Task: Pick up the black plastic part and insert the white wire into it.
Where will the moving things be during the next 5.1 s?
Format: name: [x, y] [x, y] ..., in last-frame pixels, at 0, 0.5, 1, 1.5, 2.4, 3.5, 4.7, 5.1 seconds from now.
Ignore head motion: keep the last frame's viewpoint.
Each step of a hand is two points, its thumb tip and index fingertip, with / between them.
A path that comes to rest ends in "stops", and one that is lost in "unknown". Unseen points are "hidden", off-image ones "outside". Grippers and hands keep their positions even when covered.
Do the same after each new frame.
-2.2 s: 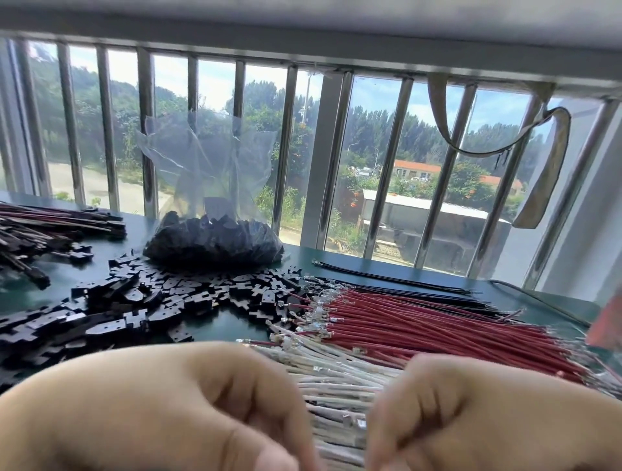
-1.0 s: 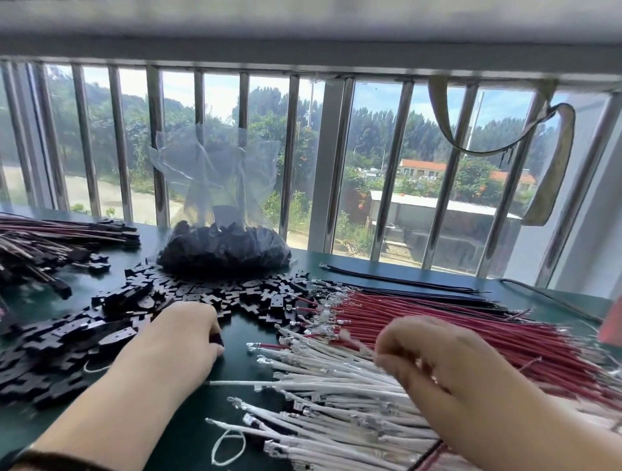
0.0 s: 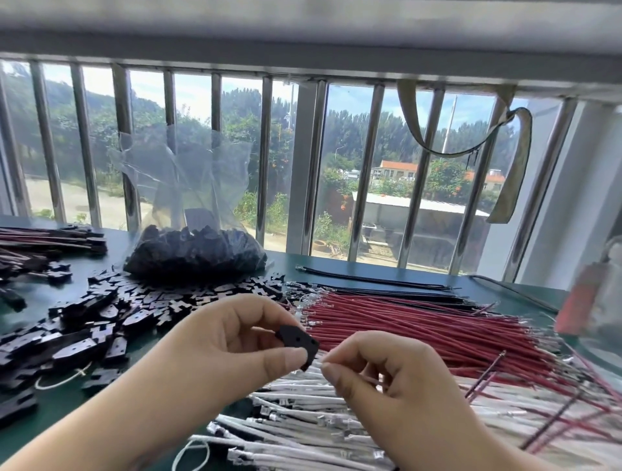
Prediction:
black plastic connector: [297, 344] [273, 312] [287, 337] [292, 359] [301, 376] [288, 371] [292, 377] [293, 370]
white wire: [320, 364] [324, 348] [324, 352] [327, 361] [319, 384] [353, 392] [327, 392] [326, 390]
left hand: [309, 390]/[310, 336] [291, 361]/[287, 294] [291, 379]/[308, 340] [295, 415]/[291, 382] [313, 397]/[319, 378] [286, 390]/[285, 392] [298, 409]/[301, 396] [308, 405]/[303, 386]
right hand: [316, 375]/[313, 369] [326, 366]/[323, 350] [323, 364]/[324, 348] [329, 374]/[328, 377] [311, 391]/[330, 400] [358, 326]/[333, 317] [330, 382]/[312, 364] [315, 388]/[316, 380]

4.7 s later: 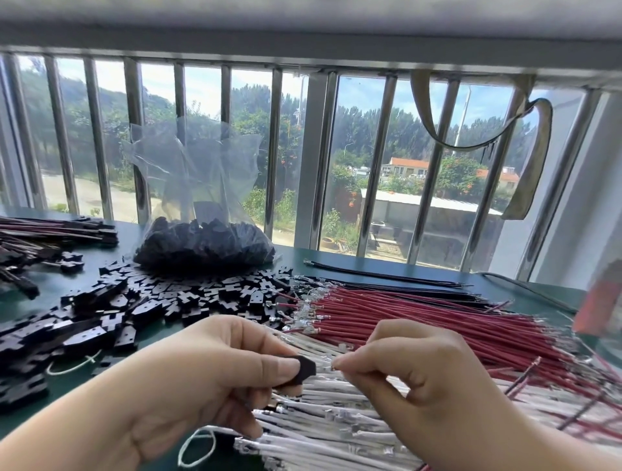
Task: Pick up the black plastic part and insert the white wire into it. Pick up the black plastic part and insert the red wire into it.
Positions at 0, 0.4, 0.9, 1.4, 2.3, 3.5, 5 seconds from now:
black plastic connector: [299, 369] [301, 362] [297, 365] [277, 354] [297, 380] [310, 363] hidden
white wire: [335, 386] [335, 383] [367, 379] [366, 385] [364, 398] [347, 384] hidden
red wire: [384, 372] [389, 371] [409, 367] [393, 374] [364, 386] [340, 372] hidden
black wire: hidden hidden hidden [350, 279] [398, 359] [396, 361] hidden
left hand: [305, 401]/[309, 389] [316, 397]/[311, 378] [313, 382]/[314, 369] [301, 365]/[301, 362] [293, 427]/[300, 376] [314, 387]/[322, 362] [230, 321]/[215, 325]
right hand: [339, 375]/[321, 356] [323, 381]/[324, 373] [348, 263]/[354, 286] [362, 276]/[359, 282] [349, 374]/[339, 362] [337, 371]/[323, 362] [335, 400]/[345, 417]

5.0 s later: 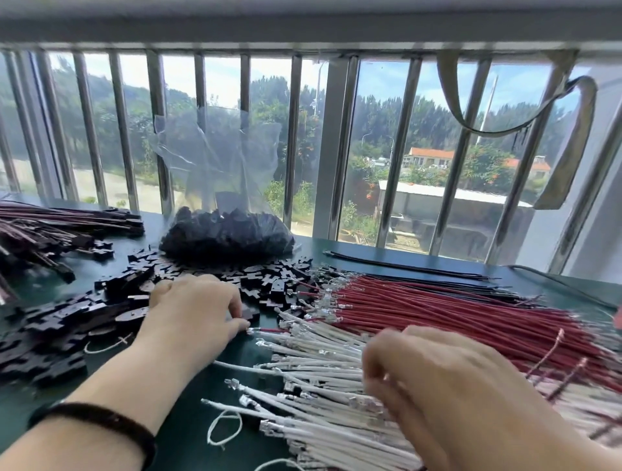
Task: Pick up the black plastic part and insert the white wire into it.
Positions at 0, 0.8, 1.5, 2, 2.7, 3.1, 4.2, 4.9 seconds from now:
black plastic connector: hidden [336, 320] [343, 343] [348, 333] [354, 350] [361, 363] [312, 333] [319, 327]
white wire: hidden [394, 319] [375, 347] [379, 343] [369, 364] [381, 377] [375, 354] [376, 348]
red wire: hidden hidden hidden hidden hidden hidden [408, 320] [431, 331]
left hand: [253, 309]/[238, 312] [344, 340]/[357, 295] [368, 362]/[359, 332] [360, 433]/[357, 331] [357, 393]/[368, 364] [369, 398]/[376, 385] [311, 351]/[318, 331] [322, 372]/[315, 344]
right hand: [361, 388]/[371, 405] [388, 334]/[382, 309] [370, 351]/[365, 330] [375, 352]/[370, 341] [367, 373]/[380, 377] [360, 382]/[418, 402] [380, 318]/[370, 327] [375, 343]/[362, 328]

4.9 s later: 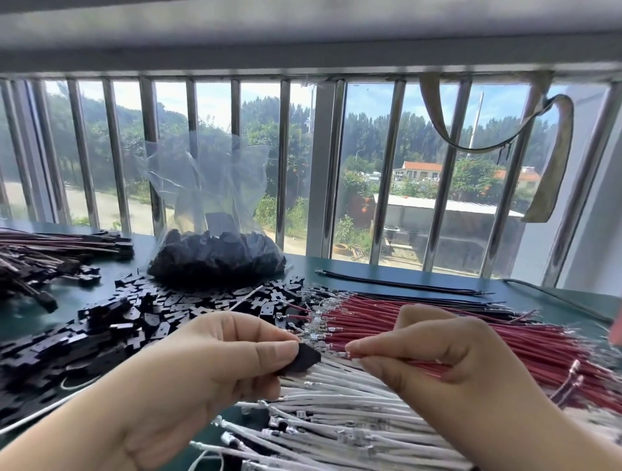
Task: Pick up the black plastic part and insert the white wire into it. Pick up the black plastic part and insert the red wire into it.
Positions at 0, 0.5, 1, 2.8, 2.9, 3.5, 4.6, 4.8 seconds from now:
black plastic connector: [300, 358] [305, 361] [317, 365] hidden hidden [299, 389] [331, 384] [336, 380]
white wire: [360, 379] [346, 376] [344, 380] hidden hidden [383, 409] [374, 405] [380, 401]
red wire: [413, 361] [417, 374] [405, 371] hidden hidden [392, 391] [367, 394] [375, 390]
black wire: hidden hidden hidden hidden hidden [403, 332] [431, 381] [440, 380]
left hand: [300, 411]/[299, 375] [300, 424]/[307, 381] [322, 381]/[324, 353] unknown
right hand: [357, 376]/[342, 360] [354, 389]/[337, 380] [337, 383]/[330, 363] unknown

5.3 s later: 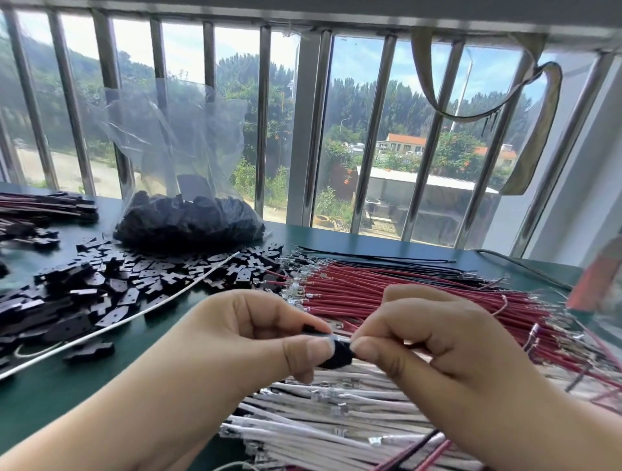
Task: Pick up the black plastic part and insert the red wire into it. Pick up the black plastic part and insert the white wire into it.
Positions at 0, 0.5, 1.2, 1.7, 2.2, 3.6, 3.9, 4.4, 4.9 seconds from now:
black plastic connector: [331, 351] [312, 343] hidden hidden [283, 455] hidden hidden hidden hidden
white wire: [366, 367] [355, 356] hidden hidden hidden hidden hidden hidden hidden
red wire: [356, 357] [341, 345] hidden hidden hidden hidden hidden hidden hidden
black wire: [413, 345] [396, 336] hidden hidden hidden hidden hidden hidden hidden
black plastic connector: hidden hidden hidden [125, 406] [125, 406] [219, 337] [227, 326] [237, 339] [232, 337]
white wire: hidden hidden hidden hidden hidden [292, 278] [262, 308] [273, 319] [279, 327]
left hand: [337, 386]/[337, 342] [327, 371]/[318, 340] unknown
right hand: [344, 350]/[351, 359] [338, 347]/[329, 340] unknown

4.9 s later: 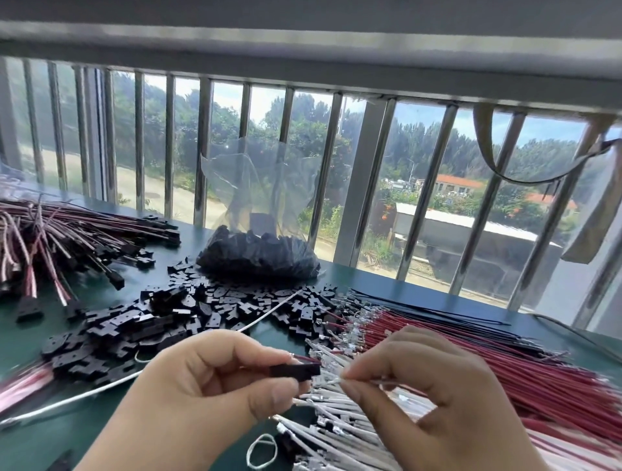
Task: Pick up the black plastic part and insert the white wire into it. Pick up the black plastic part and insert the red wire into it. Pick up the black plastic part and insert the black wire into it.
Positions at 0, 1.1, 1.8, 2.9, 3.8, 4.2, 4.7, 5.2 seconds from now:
black plastic connector: [294, 371] [297, 420] [278, 408] [284, 389] [292, 405] [287, 414] hidden hidden
white wire: [384, 382] [312, 442] [340, 447] [330, 428] [336, 458] [313, 454] hidden hidden
red wire: hidden hidden [396, 360] [387, 411] [378, 433] [321, 427] hidden hidden
left hand: outside/[292, 388] outside/[320, 455] outside/[303, 420] [298, 462]/[290, 425] outside/[303, 437] outside/[297, 448] unknown
right hand: [335, 387]/[338, 388] [316, 431]/[352, 457] [382, 362]/[390, 380] [319, 419]/[326, 415] [313, 440]/[320, 429] [310, 432]/[327, 438] unknown

